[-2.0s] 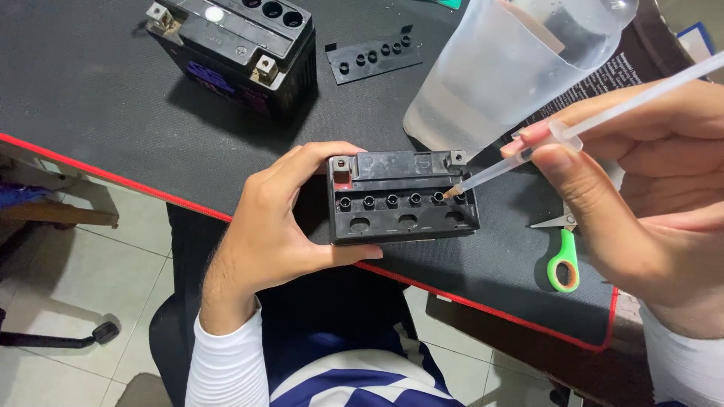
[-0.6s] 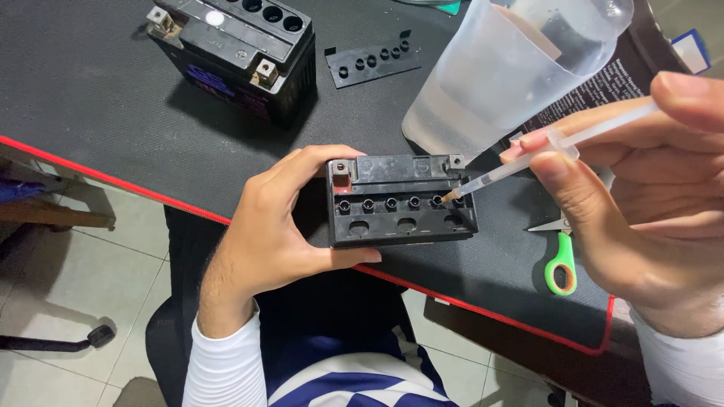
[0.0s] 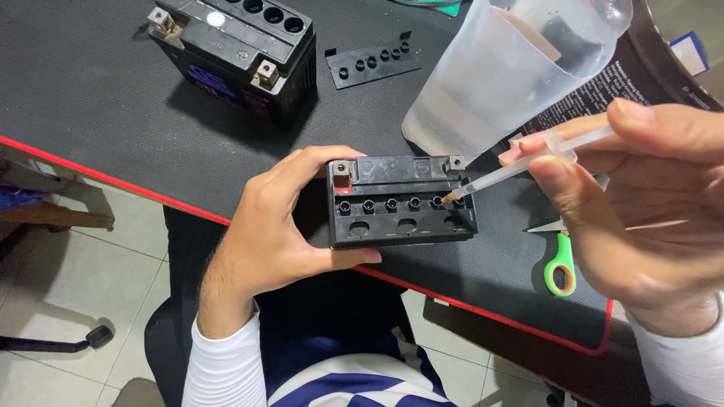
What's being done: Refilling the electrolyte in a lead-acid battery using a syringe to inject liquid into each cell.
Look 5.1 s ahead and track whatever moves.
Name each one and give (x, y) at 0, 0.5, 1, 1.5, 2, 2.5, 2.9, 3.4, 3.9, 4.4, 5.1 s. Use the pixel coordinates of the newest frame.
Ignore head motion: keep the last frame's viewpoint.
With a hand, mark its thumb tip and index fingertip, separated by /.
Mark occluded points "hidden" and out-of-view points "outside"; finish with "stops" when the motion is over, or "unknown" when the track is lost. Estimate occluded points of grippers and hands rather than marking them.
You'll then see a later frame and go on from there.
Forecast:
clear plastic syringe: (547, 151) (543, 151) (626, 117) (602, 55) outside outside outside (533, 8) (540, 7) (538, 21) (548, 7)
left hand: (381, 255)/(360, 159) (380, 256)/(360, 160) (382, 258)/(360, 160) (441, 152)/(419, 44) outside outside outside outside outside outside outside
right hand: (538, 162)/(618, 109) (535, 151)/(584, 130) (691, 106)/outside unknown

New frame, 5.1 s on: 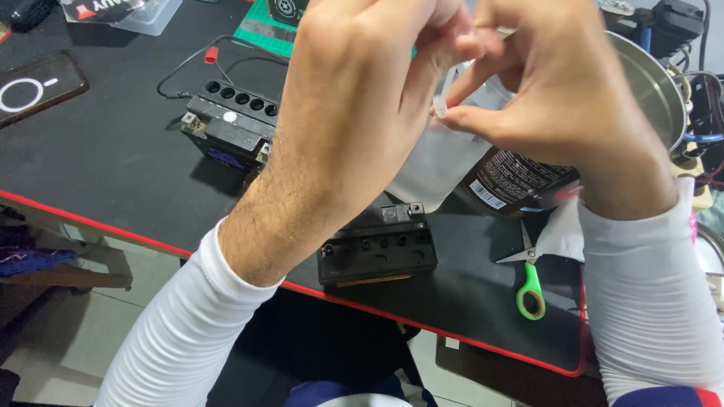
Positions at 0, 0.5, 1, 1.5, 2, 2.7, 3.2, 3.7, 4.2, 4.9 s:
clear plastic syringe: (440, 105) (434, 124) (436, 116) (449, 115) (479, 105) (472, 110) (475, 93) (476, 82) (510, 46) (523, 28)
left hand: (462, 32)/(440, 59) (457, 53)/(433, 70) (469, 49)/(453, 47) (478, 67)/(476, 52) (475, 100)/(522, 40) (493, 68)/(515, 63) (501, 51)/(497, 50) (444, 115)/(406, 5) (375, 314)/(345, 216) (372, 293)/(343, 222)
right hand: (440, 108)/(456, 69) (450, 120)/(463, 84) (457, 115)/(448, 83) (447, 115)/(471, 86) (473, 115)/(502, 87) (461, 124)/(508, 122) (468, 99)/(490, 105) (462, 100)/(494, 61) (481, 60)/(508, 62) (493, 44)/(528, 41)

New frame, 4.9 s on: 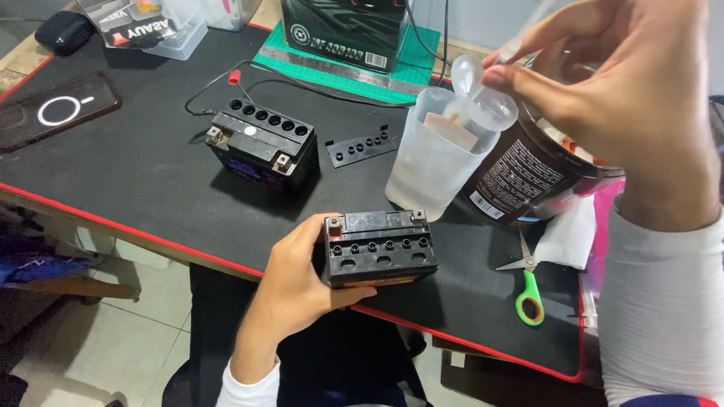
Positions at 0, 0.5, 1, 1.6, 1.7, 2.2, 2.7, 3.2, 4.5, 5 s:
clear plastic syringe: (508, 52) (536, 29) (490, 127) (481, 169) (482, 172) (491, 174) (468, 186) (455, 194) stops
right hand: (483, 65)/(513, 63) (569, 6)/(580, 16) (469, 144)/(524, 106) (460, 176)/(614, 70) (463, 176)/(613, 78) (460, 176)/(625, 79) (443, 184)/(562, 96) (432, 196)/(531, 108) (438, 201)/(511, 148) (437, 205)/(502, 156)

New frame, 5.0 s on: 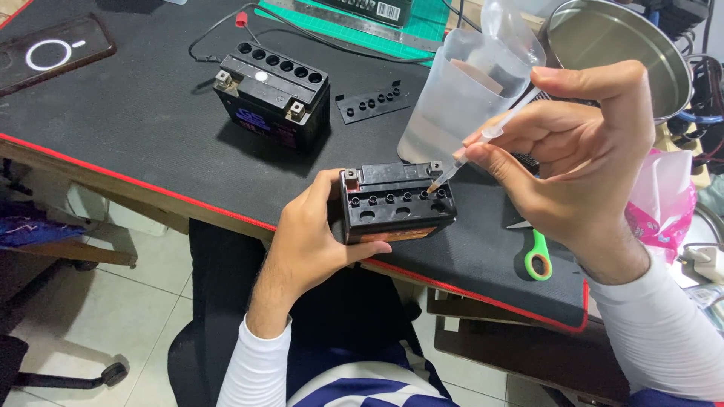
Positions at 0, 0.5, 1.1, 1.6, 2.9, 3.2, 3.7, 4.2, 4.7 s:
clear plastic syringe: (490, 133) (489, 134) (494, 131) (502, 128) (499, 130) (558, 99) outside (519, 49) (528, 65)
left hand: (392, 250)/(355, 181) (393, 250)/(355, 180) (392, 250)/(355, 180) (392, 250)/(355, 180) (391, 250)/(354, 179) (381, 256)/(341, 153) (470, 64)/(471, 44) (523, 34)/(515, 29) (526, 51)/(516, 58)
right hand: (467, 149)/(547, 88) (467, 150)/(534, 98) (472, 146)/(529, 105) (480, 143)/(536, 102) (487, 140)/(513, 121) (573, 90)/(625, 61) outside (510, 71)/(565, 15) (507, 80)/(572, 37)

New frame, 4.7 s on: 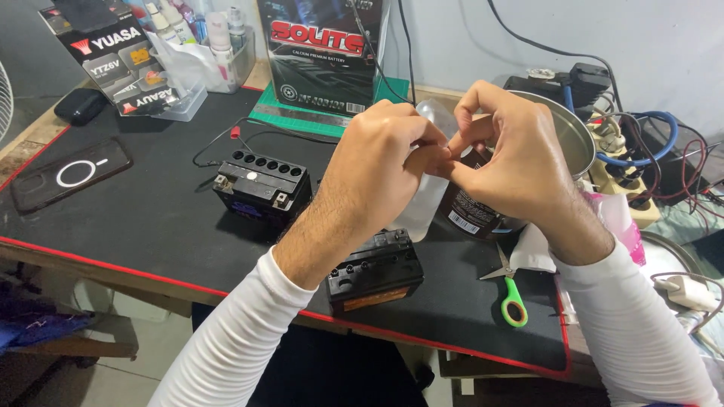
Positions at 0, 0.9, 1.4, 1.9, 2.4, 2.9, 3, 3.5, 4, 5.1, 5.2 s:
clear plastic syringe: (446, 156) (445, 157) (428, 165) (426, 174) (426, 183) (429, 178) (426, 178) (429, 178) stops
left hand: (442, 147)/(436, 152) (450, 118)/(448, 130) (433, 132)/(432, 142) (433, 144)/(428, 151) (422, 158)/(425, 164) (438, 149)/(437, 168) (430, 146)/(430, 156) (436, 145)/(439, 153) (434, 145)/(434, 154) (447, 139)/(444, 153) (446, 144)/(444, 162)
right hand: (435, 166)/(469, 137) (431, 175)/(462, 148) (418, 187)/(433, 174) (413, 193)/(433, 182) (419, 191)/(434, 191) (421, 184)/(454, 190) (419, 189)/(454, 190) (428, 183)/(442, 188) (425, 187)/(439, 188) (432, 188)/(452, 193) (431, 186)/(467, 188)

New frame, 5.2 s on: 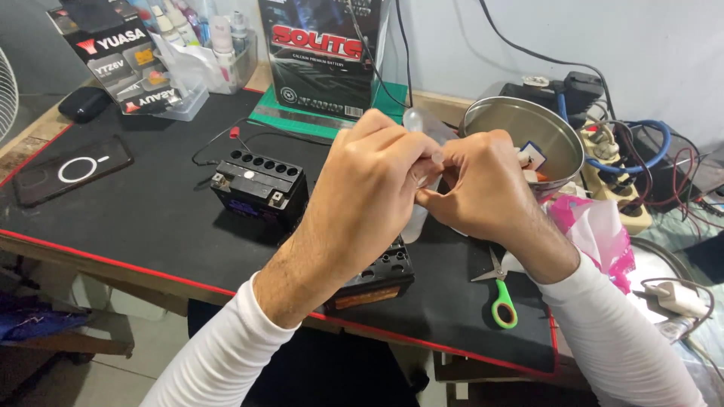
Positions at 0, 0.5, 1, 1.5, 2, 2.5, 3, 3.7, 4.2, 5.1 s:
clear plastic syringe: (423, 181) (413, 182) (425, 170) (427, 166) (430, 162) (430, 162) (426, 165) (422, 168) (425, 150) (475, 106)
left hand: (433, 147)/(432, 164) (402, 166)/(424, 161) (398, 167)/(439, 155) (417, 156)/(439, 151) (419, 140)/(433, 143) (417, 142)/(429, 142) (414, 152)/(433, 146) (414, 154)/(428, 151) (402, 127)/(427, 122) (372, 318)/(343, 250)
right hand: (423, 189)/(457, 192) (411, 201)/(419, 189) (444, 157)/(427, 137) (432, 176)/(426, 165) (446, 168)/(433, 150) (441, 165)/(441, 150) (429, 167)/(464, 164) (425, 170)/(468, 170) (425, 173)/(432, 113) (455, 116)/(541, 35)

